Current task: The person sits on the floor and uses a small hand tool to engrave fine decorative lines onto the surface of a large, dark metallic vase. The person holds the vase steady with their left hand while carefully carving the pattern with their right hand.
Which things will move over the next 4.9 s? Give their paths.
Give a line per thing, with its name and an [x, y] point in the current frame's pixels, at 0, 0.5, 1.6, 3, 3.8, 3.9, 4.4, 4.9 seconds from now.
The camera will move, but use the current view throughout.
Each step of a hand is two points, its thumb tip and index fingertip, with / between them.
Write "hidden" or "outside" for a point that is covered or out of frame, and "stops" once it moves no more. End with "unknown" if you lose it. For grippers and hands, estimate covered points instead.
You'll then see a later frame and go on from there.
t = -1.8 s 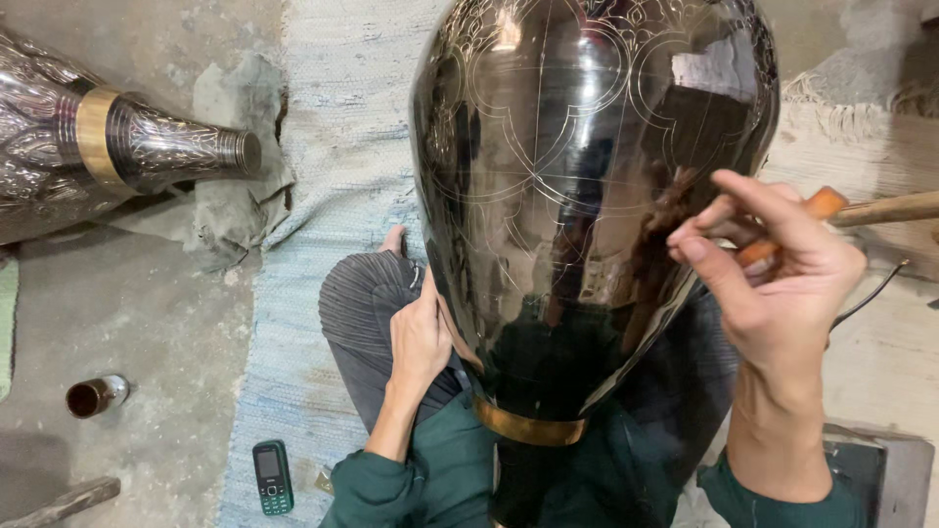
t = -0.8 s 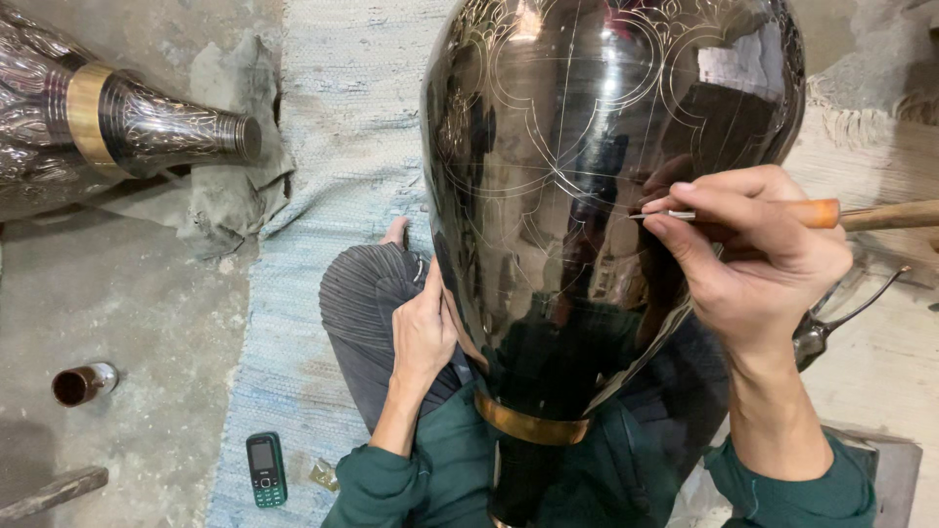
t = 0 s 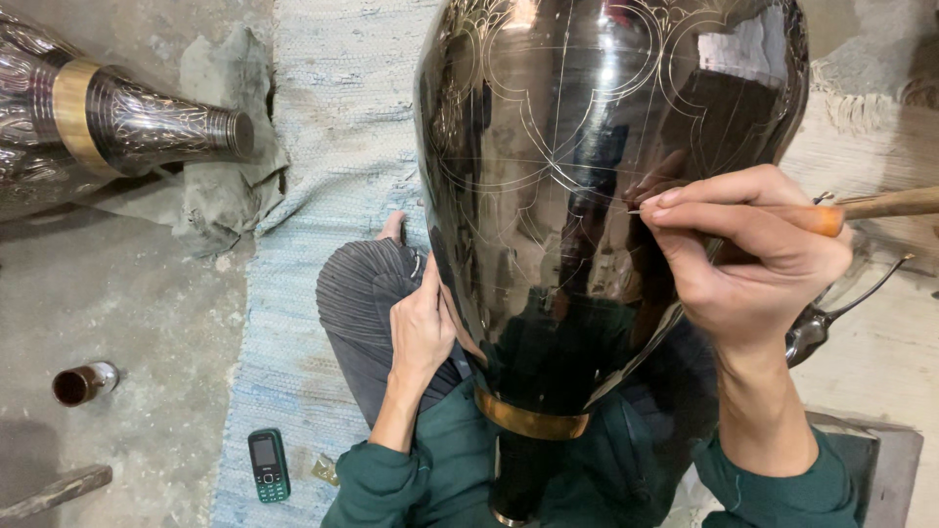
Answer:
engraving tool with orange handle: [741, 217] [740, 233] [733, 255] [735, 259] [740, 254] [761, 255] [728, 302] [725, 301]
right hand: [653, 200]/[661, 206] [655, 208]/[666, 215] [644, 232]/[661, 241] [653, 252]/[660, 266] [663, 251]/[675, 264] [675, 248]/[697, 262] [660, 269]/[675, 280] [653, 267]/[668, 280]

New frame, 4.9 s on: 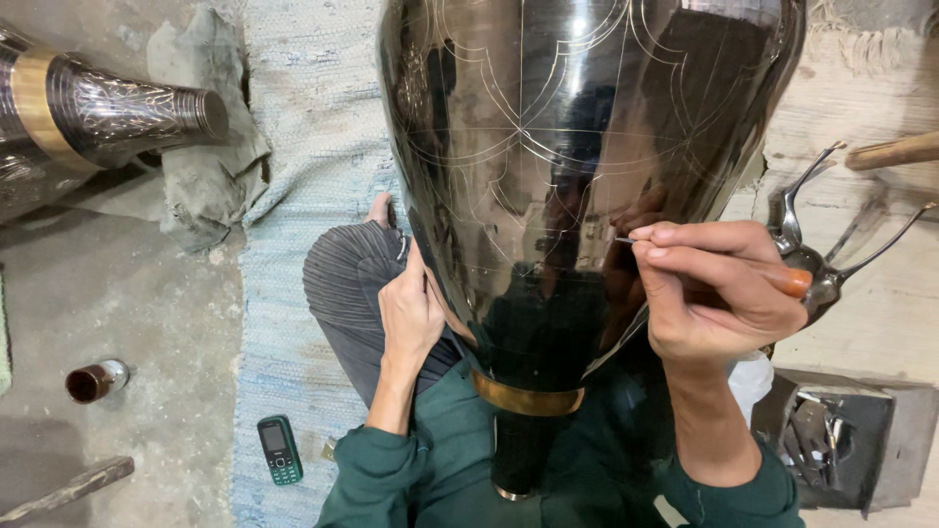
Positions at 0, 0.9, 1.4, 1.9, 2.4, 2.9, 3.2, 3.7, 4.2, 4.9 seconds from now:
engraving tool with orange handle: [716, 263] [716, 259] [719, 263] [741, 260] [738, 264] [736, 264] [732, 271] [723, 279] [711, 290] [714, 258]
right hand: [637, 230]/[653, 244] [634, 239]/[648, 250] [637, 247]/[654, 258] [675, 236]/[688, 254] [670, 237]/[679, 257] [669, 240]/[681, 260] [666, 244]/[678, 267] [657, 255]/[672, 273] [647, 266]/[661, 281] [641, 247]/[658, 266]

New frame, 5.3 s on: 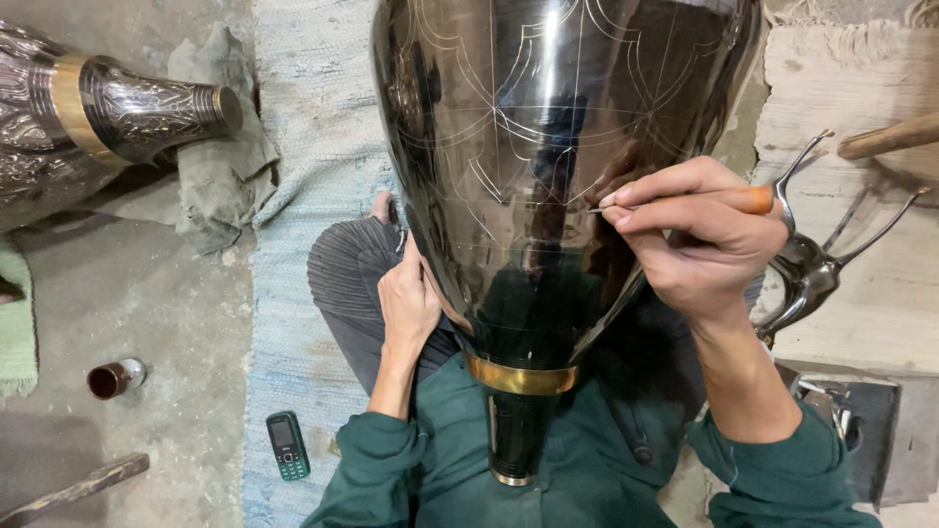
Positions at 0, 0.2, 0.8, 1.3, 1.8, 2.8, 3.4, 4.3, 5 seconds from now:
engraving tool with orange handle: [685, 204] [687, 205] [688, 218] [687, 226] [693, 230] [702, 240] [753, 145] [694, 236] [697, 247]
left hand: [426, 261]/[415, 215] [426, 263]/[416, 214] [432, 259]/[415, 214] [433, 258]/[417, 215] [434, 256]/[416, 215] [436, 254]/[421, 214] [438, 256]/[400, 212] [460, 273]/[427, 213] [452, 276]/[425, 215]
right hand: [608, 205]/[625, 218] [609, 205]/[623, 218] [615, 220]/[624, 233] [624, 228]/[628, 240] [631, 233]/[636, 247] [638, 242]/[643, 255] [799, 72]/[745, 82] [642, 227]/[679, 198] [637, 215]/[651, 223]

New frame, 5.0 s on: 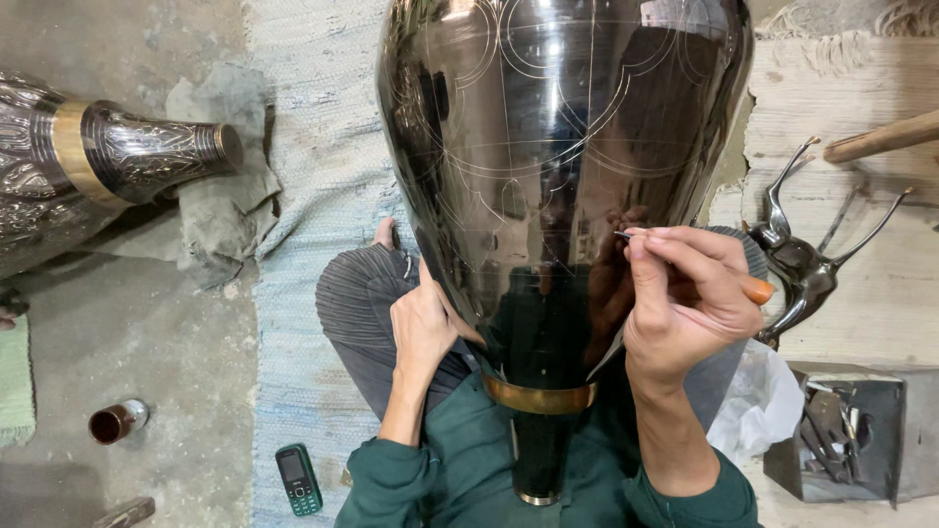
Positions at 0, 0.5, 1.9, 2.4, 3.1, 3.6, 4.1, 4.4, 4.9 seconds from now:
engraving tool with orange handle: [695, 264] [694, 269] [677, 295] [671, 303] [654, 312] [736, 210] [729, 205] stops
right hand: [636, 235]/[649, 243] [632, 241]/[644, 248] [618, 262]/[630, 272] [613, 266]/[622, 279] [593, 278]/[603, 292] [685, 186]/[695, 190] [677, 176]/[692, 178] [671, 179]/[685, 185] [661, 181]/[679, 186]

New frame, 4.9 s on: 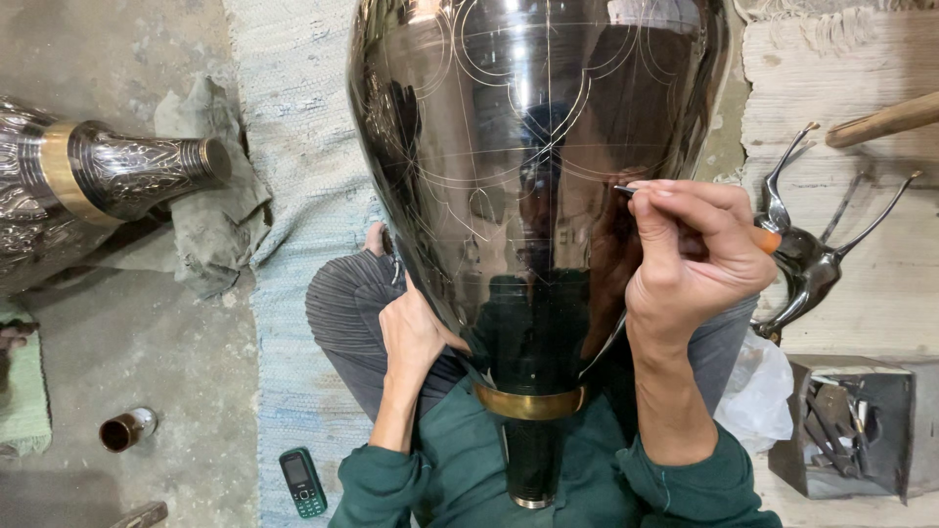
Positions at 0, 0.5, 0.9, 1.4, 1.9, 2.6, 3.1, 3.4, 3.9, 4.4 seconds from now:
engraving tool with orange handle: [700, 216] [699, 216] [696, 222] [693, 235] [688, 250] [681, 259] [675, 262] [778, 201] [717, 170] [735, 183]
left hand: [450, 311]/[415, 260] [450, 308]/[415, 260] [444, 305]/[413, 258] [445, 310]/[412, 259] [446, 306]/[413, 260] [443, 306]/[413, 258] [447, 305]/[411, 252] [420, 287]/[396, 244] [408, 301]/[411, 254] [408, 289]/[403, 238]
right hand: [637, 190]/[655, 195] [634, 193]/[648, 205] [629, 199]/[646, 210] [626, 214]/[640, 227] [625, 224]/[635, 237] [618, 233]/[633, 242] [607, 235]/[626, 241] [761, 164]/[746, 151] [725, 114]/[694, 164] [666, 199]/[697, 132]

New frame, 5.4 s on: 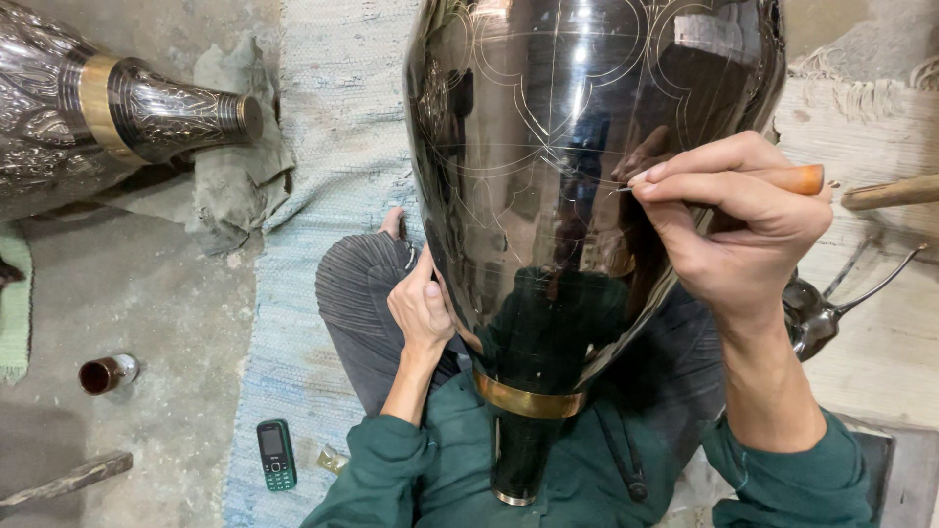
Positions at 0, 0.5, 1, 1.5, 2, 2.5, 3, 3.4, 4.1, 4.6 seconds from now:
engraving tool with orange handle: [722, 183] [728, 206] [726, 221] [722, 234] [716, 243] [720, 236] [725, 225] [716, 269] stops
right hand: [637, 181]/[647, 183] [644, 191]/[658, 200] [643, 202]/[658, 210] [638, 212]/[655, 224] [634, 226]/[648, 239] [647, 239]/[651, 245] [659, 240]/[656, 246] [646, 250]/[655, 266] stops

